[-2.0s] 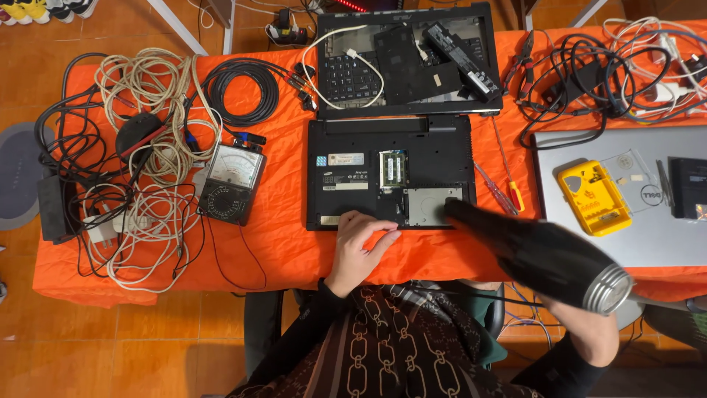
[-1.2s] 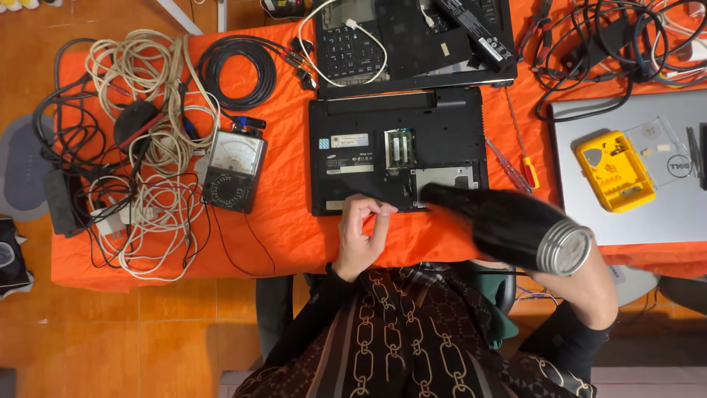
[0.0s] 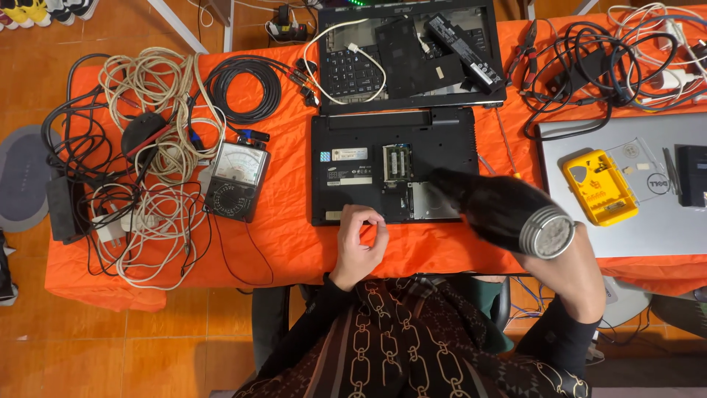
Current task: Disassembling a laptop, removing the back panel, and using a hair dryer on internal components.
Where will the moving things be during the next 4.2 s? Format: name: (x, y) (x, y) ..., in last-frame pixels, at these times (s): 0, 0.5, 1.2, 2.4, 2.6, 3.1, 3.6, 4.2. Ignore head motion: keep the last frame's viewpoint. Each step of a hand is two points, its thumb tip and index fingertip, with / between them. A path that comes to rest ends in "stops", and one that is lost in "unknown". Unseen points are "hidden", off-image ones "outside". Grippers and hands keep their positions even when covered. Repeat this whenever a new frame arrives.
black hair dryer: (508, 212) (492, 223) (497, 181) (487, 188) (484, 186) (464, 181) (472, 178) (475, 170)
left hand: (379, 224)/(378, 221) (372, 215)/(364, 214) (370, 222)/(365, 217) (368, 222)/(370, 215) (367, 221)/(368, 217) (380, 220)/(369, 223) stops
right hand: (512, 240)/(521, 215) (512, 250)/(518, 232) (484, 212)/(485, 189) (471, 221)/(470, 194) (470, 213)/(469, 189) (454, 209)/(453, 187) (459, 210)/(458, 185) (460, 204)/(464, 183)

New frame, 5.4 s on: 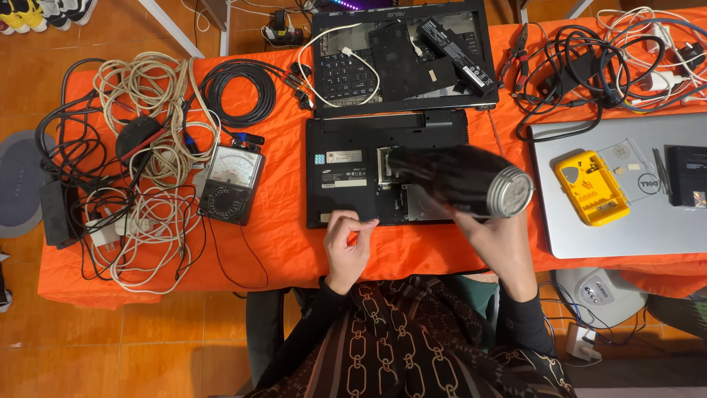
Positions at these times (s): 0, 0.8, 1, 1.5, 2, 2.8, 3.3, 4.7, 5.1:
black hair dryer: (466, 179) (458, 184) (461, 164) (453, 171) (466, 176) (497, 198) (493, 202) (495, 227) (490, 226)
right hand: (453, 211)/(454, 187) (444, 210)/(448, 185) (451, 200)/(455, 182) (445, 204)/(445, 183) (456, 213)/(455, 191) (476, 227)/(482, 212) (478, 234)/(480, 211) (485, 257)/(487, 230) (480, 256)/(480, 230)

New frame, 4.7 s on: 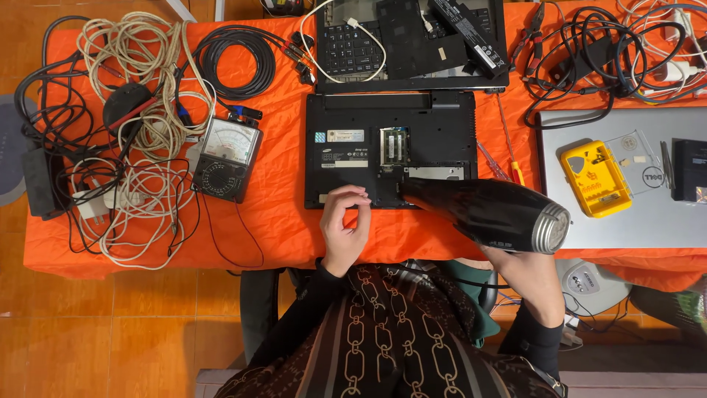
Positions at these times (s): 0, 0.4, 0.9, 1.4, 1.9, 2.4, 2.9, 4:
black hair dryer: (494, 213) (489, 212) (501, 213) (558, 215) (567, 238) (575, 239) (577, 244) (577, 246)
left hand: (366, 202)/(363, 201) (367, 203)/(365, 201) (364, 206)/(363, 207) (363, 206)/(360, 226) (366, 216)/(370, 236) (369, 213)/(360, 232) (368, 225)/(363, 236) (366, 223)/(362, 234)
right hand: (483, 243)/(486, 216) (478, 241)/(479, 215) (487, 244)/(488, 217) (527, 236)/(541, 220) (542, 255)/(548, 231) (547, 258)/(553, 235) (549, 262)/(552, 240) (554, 269)/(564, 246)

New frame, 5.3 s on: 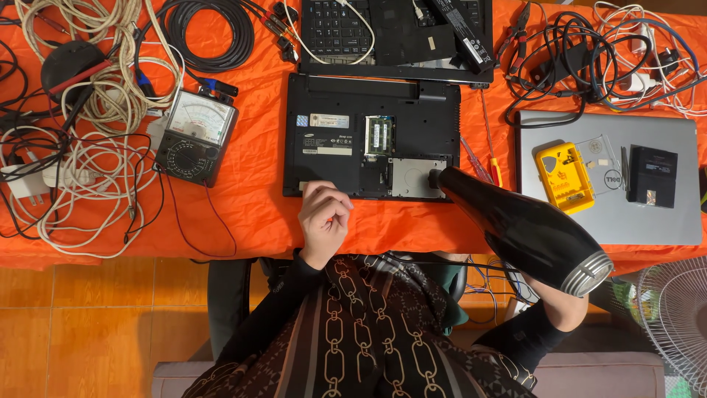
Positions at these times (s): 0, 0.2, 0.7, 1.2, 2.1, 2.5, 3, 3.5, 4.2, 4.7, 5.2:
black hair dryer: (534, 234) (534, 235) (534, 235) (543, 233) (533, 221) (537, 232) (493, 235) (479, 207) (474, 177) (460, 157) (474, 166)
right hand: (519, 270)/(540, 239) (519, 272)/(541, 241) (519, 270)/(545, 239) (521, 254)/(532, 229) (520, 255)/(537, 227) (516, 256)/(523, 227) (503, 276)/(514, 239) (457, 230)/(463, 207) (451, 204)/(455, 179) (439, 184)/(447, 160) (447, 188)/(457, 168)

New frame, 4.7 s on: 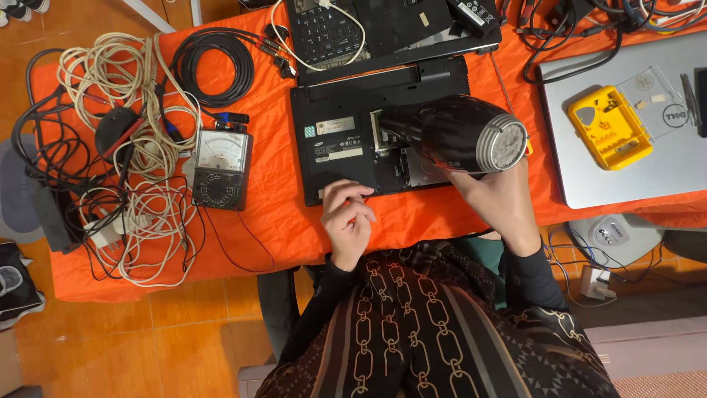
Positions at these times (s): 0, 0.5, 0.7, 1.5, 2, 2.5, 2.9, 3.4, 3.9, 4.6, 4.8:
black hair dryer: (462, 133) (480, 138) (473, 134) (479, 134) (464, 129) (473, 129) (466, 131) (463, 130) (483, 147) (595, 184) (541, 188)
left hand: (363, 203)/(368, 218) (362, 196)/(357, 213) (363, 197)/(358, 213) (358, 199)/(358, 212) (357, 199)/(358, 212) (359, 198)/(356, 214) (361, 202)/(364, 216) (361, 202)/(360, 216) (360, 199)/(357, 212) (298, 189)/(296, 190) (300, 186)/(289, 182)
right hand: (446, 164)/(449, 139) (457, 167)/(463, 144) (456, 165)/(463, 141) (459, 169)/(462, 147) (449, 165)/(452, 141) (456, 163)/(458, 140) (450, 167)/(453, 141) (448, 165)/(451, 139) (466, 179)/(462, 153) (562, 212)/(564, 176) (521, 212)/(520, 176)

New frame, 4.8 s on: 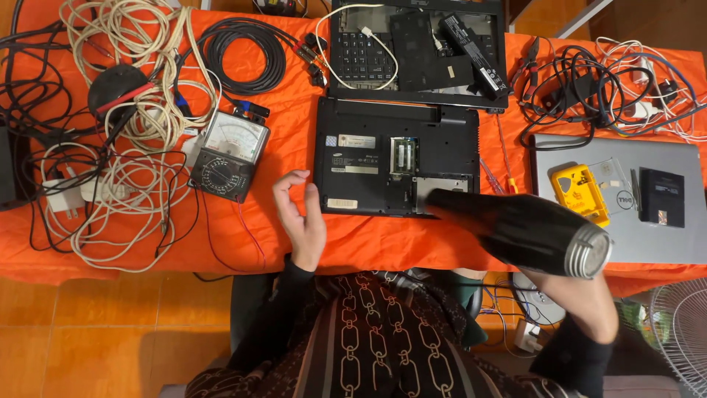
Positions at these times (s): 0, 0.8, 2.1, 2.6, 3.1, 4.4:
black hair dryer: (530, 232) (298, 9) (263, 69) stops
yellow-handled screwdriver: (508, 172) (508, 172) (508, 172) (508, 172) hidden (506, 189)
clear red tester screwdriver: (492, 178) (492, 178) (492, 178) (492, 178) hidden (493, 195)
left hand: (310, 188)/(301, 181) (318, 204)/(304, 177) (428, 228)/(430, 173) (435, 219)/(432, 162) (435, 224)/(428, 164) (427, 222)/(417, 158)
right hand: (512, 251)/(517, 218) (298, 53)/(295, 49) unknown

